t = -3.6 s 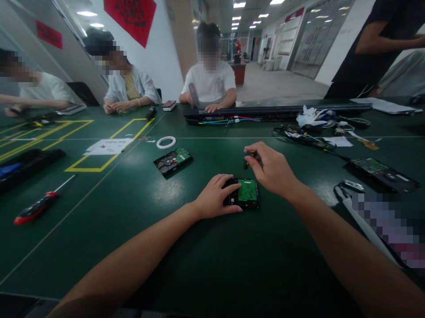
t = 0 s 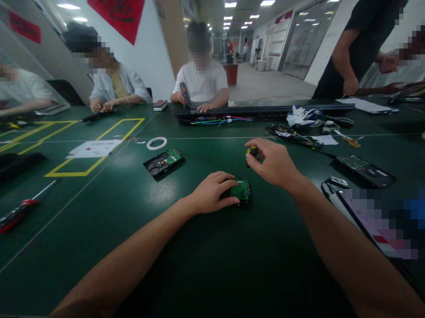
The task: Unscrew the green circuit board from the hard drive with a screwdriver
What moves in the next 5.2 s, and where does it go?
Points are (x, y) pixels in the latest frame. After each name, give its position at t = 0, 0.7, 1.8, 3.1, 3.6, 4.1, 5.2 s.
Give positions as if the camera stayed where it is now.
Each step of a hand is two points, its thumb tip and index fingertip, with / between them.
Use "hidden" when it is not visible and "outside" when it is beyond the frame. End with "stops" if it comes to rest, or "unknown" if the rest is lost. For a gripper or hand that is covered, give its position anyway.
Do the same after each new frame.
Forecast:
left hand: (239, 201)/(241, 185) (236, 210)/(241, 184) (238, 209)/(238, 183) (243, 208)/(238, 179) stops
right hand: (248, 155)/(245, 147) (249, 157)/(246, 150) (245, 158)/(245, 154) (242, 154)/(250, 153) (243, 157)/(237, 155) (250, 158)/(236, 153) (248, 156)/(241, 149)

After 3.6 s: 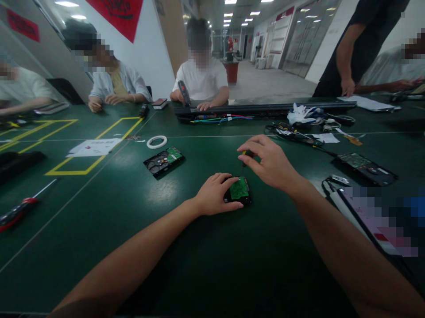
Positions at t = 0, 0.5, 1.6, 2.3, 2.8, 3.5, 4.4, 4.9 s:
right hand: (243, 155)/(238, 153) (251, 156)/(236, 150) (249, 154)/(242, 147) (253, 157)/(242, 151) (246, 155)/(245, 148) (248, 153)/(241, 144) (245, 156)/(239, 148) (249, 156)/(241, 143)

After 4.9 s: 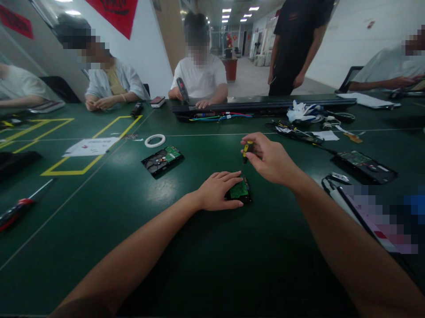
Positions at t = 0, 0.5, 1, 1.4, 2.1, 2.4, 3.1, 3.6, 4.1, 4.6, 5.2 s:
right hand: (248, 154)/(240, 141) (247, 153)/(239, 142) (246, 154)/(242, 142) (245, 153)/(244, 142) (246, 154)/(239, 143) (244, 153)/(235, 141) (247, 158)/(234, 151) (248, 156)/(241, 154) (250, 158)/(240, 154) (249, 158)/(237, 150) (245, 162)/(237, 153)

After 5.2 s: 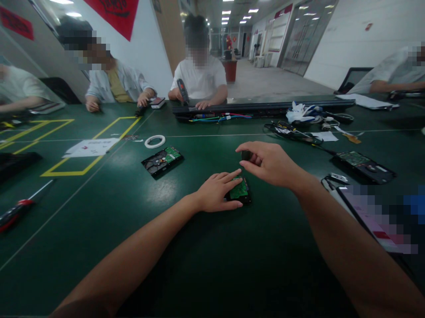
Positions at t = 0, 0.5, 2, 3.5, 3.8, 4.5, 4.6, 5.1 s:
right hand: (244, 162)/(237, 153) (248, 161)/(242, 155) (243, 158)/(243, 155) (246, 159)/(244, 147) (245, 162)/(240, 149) (245, 158)/(239, 149) (246, 158)/(240, 147) (246, 160)/(238, 150)

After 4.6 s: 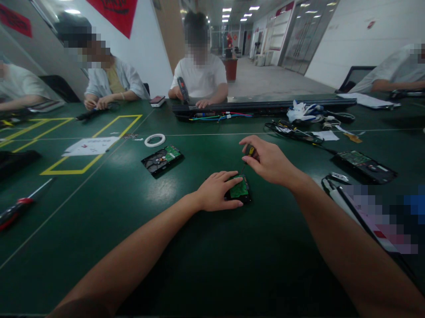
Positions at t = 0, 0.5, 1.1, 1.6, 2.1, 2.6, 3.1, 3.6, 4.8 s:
right hand: (246, 157)/(240, 146) (247, 159)/(239, 149) (245, 158)/(239, 145) (248, 160)/(238, 154) (247, 158)/(238, 144) (244, 159)/(245, 150) (243, 160)/(245, 153) (241, 158)/(243, 147) (247, 154)/(246, 149)

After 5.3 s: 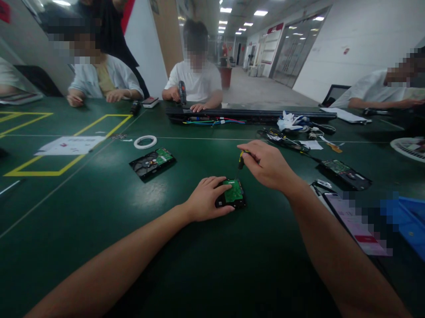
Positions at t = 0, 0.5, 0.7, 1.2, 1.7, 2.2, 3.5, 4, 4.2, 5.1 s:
right hand: (243, 154)/(234, 150) (244, 156)/(239, 153) (244, 156)/(241, 154) (242, 157)/(241, 154) (240, 157)/(245, 155) (242, 156)/(237, 151) (244, 155)/(239, 148) (240, 158)/(245, 155) (239, 156)/(238, 152) (247, 157)/(236, 151)

